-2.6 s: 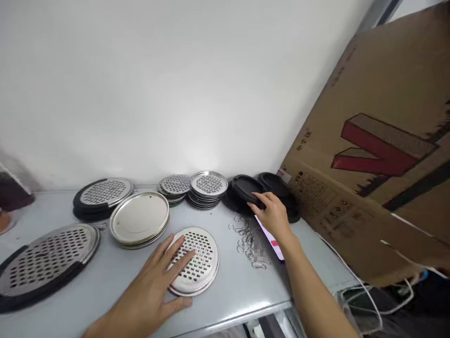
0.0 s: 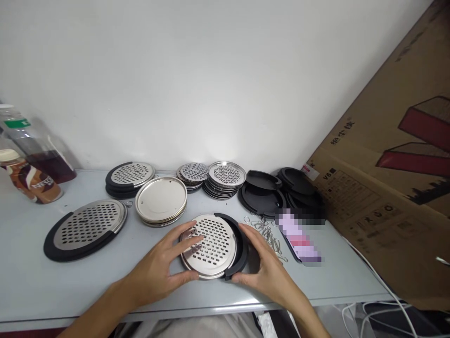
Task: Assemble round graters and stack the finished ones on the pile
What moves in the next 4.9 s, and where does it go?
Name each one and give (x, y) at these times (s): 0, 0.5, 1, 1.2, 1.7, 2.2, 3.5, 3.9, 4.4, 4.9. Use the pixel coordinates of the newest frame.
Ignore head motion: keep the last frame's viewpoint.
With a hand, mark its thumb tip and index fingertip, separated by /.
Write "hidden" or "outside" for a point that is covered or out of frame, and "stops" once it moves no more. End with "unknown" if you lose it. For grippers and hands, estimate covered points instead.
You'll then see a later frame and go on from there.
black round plastic grater holder: (235, 247) (236, 249) (231, 249) (228, 249) (229, 249) (228, 249) (207, 252) stops
left hand: (194, 269)/(203, 237) (199, 271)/(207, 241) (190, 264)/(195, 222) (190, 264)/(193, 220) (196, 268)/(199, 225) (194, 264)/(193, 220) (189, 286)/(203, 238) (191, 283)/(204, 236) stops
right hand: (235, 277)/(242, 224) (237, 279)/(240, 226) (233, 283)/(238, 224) (233, 283)/(239, 224) (229, 284)/(238, 224) (221, 288)/(225, 237) (214, 302)/(222, 232) unknown

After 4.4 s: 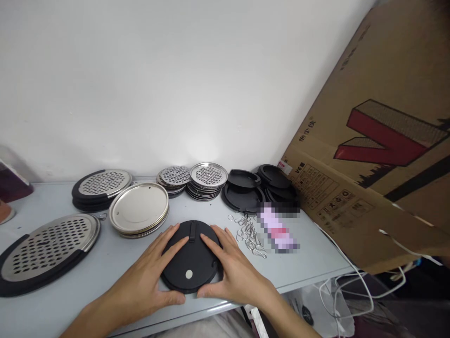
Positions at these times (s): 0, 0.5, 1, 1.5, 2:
small metal hanging clip: hidden hidden hidden (238, 220) (218, 217)
right hand: (200, 304)/(203, 234) (198, 303)/(203, 234) (213, 266)/(217, 229) (246, 232)/(233, 228) (228, 227)/(220, 222)

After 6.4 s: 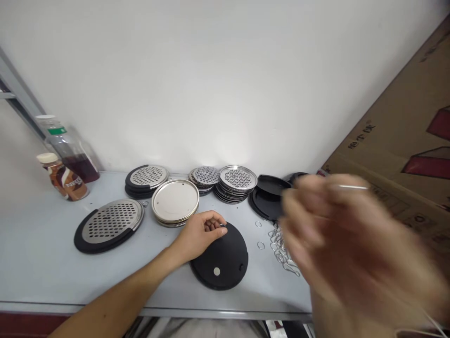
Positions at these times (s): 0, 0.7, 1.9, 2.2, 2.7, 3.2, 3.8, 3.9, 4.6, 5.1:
left hand: (226, 229)/(226, 226) (222, 217)/(224, 219) (222, 215)/(224, 213) (225, 223)/(226, 215) (228, 230)/(234, 216) (225, 228)/(233, 220) (226, 227)/(229, 217) (226, 227)/(228, 217) (223, 224)/(226, 223) (224, 226)/(223, 227)

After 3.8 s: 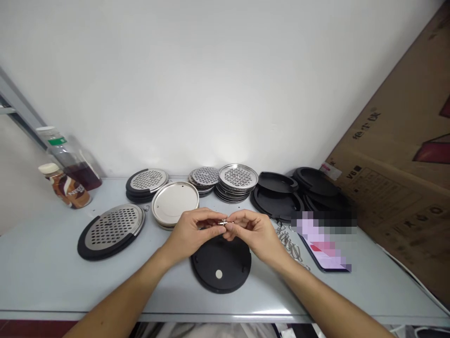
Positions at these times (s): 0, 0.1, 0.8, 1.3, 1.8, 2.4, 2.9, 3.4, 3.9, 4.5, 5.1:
small metal hanging clip: (223, 223) (223, 222) (221, 226) (221, 229) (220, 229) (220, 231) (221, 230) (226, 232) (223, 232) (218, 227) (223, 225)
left hand: (225, 229)/(228, 218) (225, 229)/(228, 218) (223, 226)/(225, 225) (223, 228)/(223, 228) (219, 229)/(222, 231) (220, 230)/(221, 228) (220, 225)/(221, 229) (227, 227)/(226, 231) (225, 227)/(223, 231) (219, 221)/(225, 221) (224, 228)/(227, 221)
right hand: (227, 225)/(226, 224) (228, 225)/(228, 223) (228, 228)/(227, 227) (229, 234)/(228, 233) (228, 235)/(229, 235) (230, 239)/(221, 227) (229, 234)/(225, 233) (228, 232)/(228, 230) (228, 235)/(221, 241) (223, 231)/(219, 242) (227, 228)/(223, 239)

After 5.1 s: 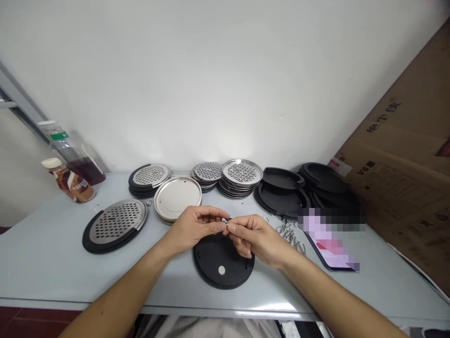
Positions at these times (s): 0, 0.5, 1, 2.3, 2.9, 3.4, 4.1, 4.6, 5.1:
left hand: (227, 225)/(230, 218) (227, 231)/(231, 220) (228, 233)/(226, 220) (225, 219)/(231, 217) (218, 218)/(225, 216) (219, 218)/(224, 218) (218, 218)/(223, 218) (218, 224)/(228, 219) (217, 226)/(229, 220)
right hand: (230, 225)/(225, 236) (228, 226)/(238, 247) (228, 227)/(243, 252) (229, 223)/(225, 210) (234, 219)/(227, 219) (234, 219)/(223, 217) (234, 221)/(225, 220) (235, 221)/(227, 222) (236, 223)/(228, 224)

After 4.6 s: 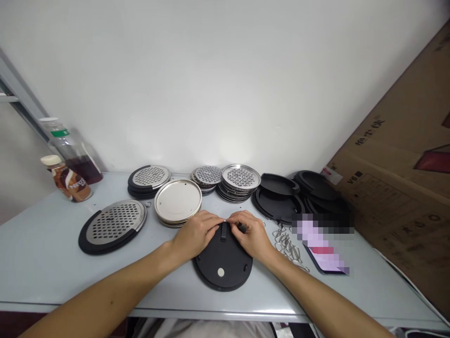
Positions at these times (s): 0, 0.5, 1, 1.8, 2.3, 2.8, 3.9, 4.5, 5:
perforated round metal grater plate: hidden hidden hidden hidden hidden hidden (224, 231) (117, 188) (119, 204)
black round plastic grater holder: (223, 255) (226, 259) (225, 259) (226, 259) (226, 260) (228, 259) (213, 218) (94, 191) (101, 211)
small metal hanging clip: (225, 221) (227, 222) (226, 222) (227, 222) (229, 222) (234, 219) (248, 211) hidden hidden
left hand: (218, 226)/(228, 222) (217, 228)/(230, 222) (217, 228)/(229, 224) (218, 228)/(230, 225) (220, 228)/(233, 225) (231, 260)/(237, 226) (217, 222)/(217, 209) (95, 179)/(98, 165) (101, 199)/(104, 190)
right hand: (234, 224)/(227, 224) (236, 226)/(227, 227) (235, 226)/(226, 228) (236, 227)/(229, 230) (238, 226)/(232, 227) (241, 219)/(233, 215) (246, 210)/(245, 212) (233, 226)/(231, 231) (232, 228)/(230, 231)

